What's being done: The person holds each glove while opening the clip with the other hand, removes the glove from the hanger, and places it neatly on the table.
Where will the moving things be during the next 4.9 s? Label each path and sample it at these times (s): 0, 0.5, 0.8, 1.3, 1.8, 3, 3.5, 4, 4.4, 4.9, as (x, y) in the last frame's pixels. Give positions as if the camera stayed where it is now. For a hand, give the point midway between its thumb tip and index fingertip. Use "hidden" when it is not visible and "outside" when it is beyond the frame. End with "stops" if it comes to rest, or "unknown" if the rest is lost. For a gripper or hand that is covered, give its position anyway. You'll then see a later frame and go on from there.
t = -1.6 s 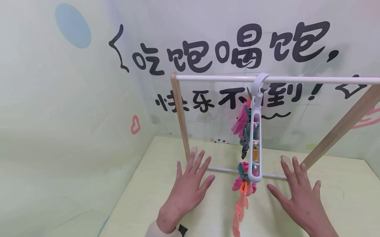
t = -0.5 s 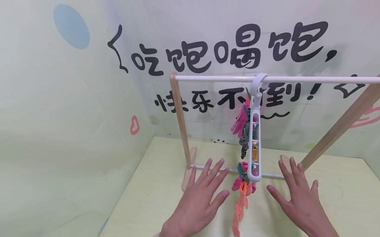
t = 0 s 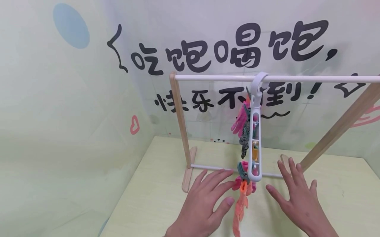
orange knit glove: (240, 206) (240, 206) (243, 203) (240, 196) (239, 196) (239, 195) (239, 194) (241, 194) stops
left hand: (230, 191) (237, 198) (242, 202) (236, 195) (235, 195) (234, 194) (233, 195) (235, 194) (234, 196) (235, 198)
right hand: (267, 173) (266, 173) (265, 173) (268, 171) (269, 174) (267, 183) (255, 179) (248, 178) (245, 179) (244, 181)

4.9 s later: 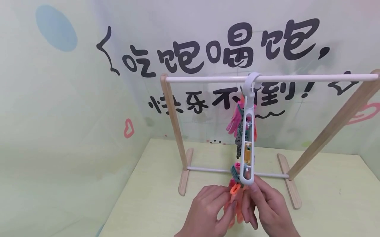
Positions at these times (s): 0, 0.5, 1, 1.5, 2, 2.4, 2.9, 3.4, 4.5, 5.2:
orange knit glove: (236, 199) (236, 201) (238, 205) (235, 205) (232, 201) (221, 190) (207, 178) (196, 172) (173, 176) (165, 175)
left hand: (229, 200) (230, 202) (231, 201) (226, 204) (220, 200) (208, 190) (193, 179) (184, 173) (162, 166) (153, 168)
right hand: (238, 183) (235, 177) (236, 178) (240, 178) (242, 176) (241, 176) (240, 174) (240, 175) stops

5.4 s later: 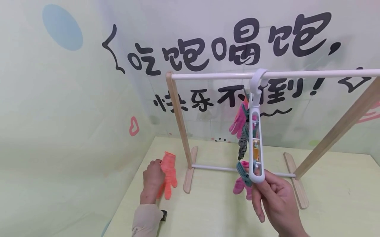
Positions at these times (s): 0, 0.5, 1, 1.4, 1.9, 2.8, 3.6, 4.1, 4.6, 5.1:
orange knit glove: (169, 173) (170, 173) (168, 168) (163, 168) (157, 168) (151, 170) stops
left hand: (156, 167) (161, 164) (170, 168) (168, 168) (163, 167) (159, 168) (165, 163) (179, 166) (216, 175) (234, 184)
right hand: (246, 175) (246, 175) (247, 175) (246, 175) (245, 174) (247, 175) (262, 171) (255, 163) (248, 165) (244, 168)

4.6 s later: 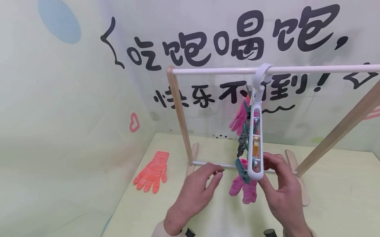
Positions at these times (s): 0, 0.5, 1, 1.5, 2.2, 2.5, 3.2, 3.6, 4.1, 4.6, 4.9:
pink knit glove: (245, 188) (244, 188) (245, 193) (245, 194) (246, 191) (247, 190) (244, 185) (236, 180) (224, 172) (210, 166) (203, 166)
left hand: (218, 173) (236, 183) (237, 190) (237, 191) (240, 187) (246, 180) (243, 183) (230, 182) (212, 178) (196, 173) (189, 171)
right hand: (251, 163) (246, 166) (249, 164) (248, 162) (244, 159) (243, 159) (248, 160) (249, 158) (251, 160) (259, 158) (261, 158)

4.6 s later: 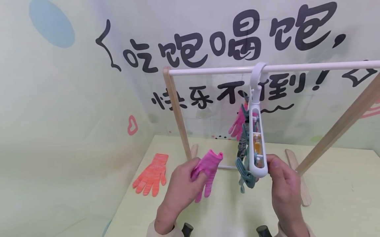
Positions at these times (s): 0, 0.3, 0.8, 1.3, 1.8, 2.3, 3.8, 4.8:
pink knit glove: (207, 170) (200, 169) (188, 168) (172, 165) (172, 167) (172, 173) (173, 179) (174, 182)
left hand: (194, 176) (187, 173) (176, 172) (162, 168) (165, 166) (166, 169) (165, 172) (164, 173)

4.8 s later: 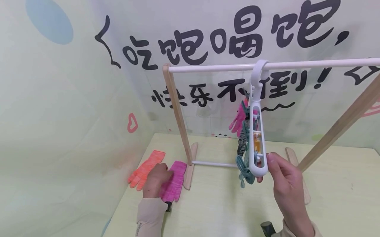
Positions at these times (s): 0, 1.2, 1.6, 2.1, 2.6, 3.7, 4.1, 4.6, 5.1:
left hand: (164, 171) (162, 176) (161, 174) (152, 162) (166, 158) (211, 168) (216, 170) (228, 164) (237, 159)
right hand: (256, 161) (260, 158) (259, 159) (260, 158) (259, 160) (251, 152) (247, 153) (245, 154) (243, 155)

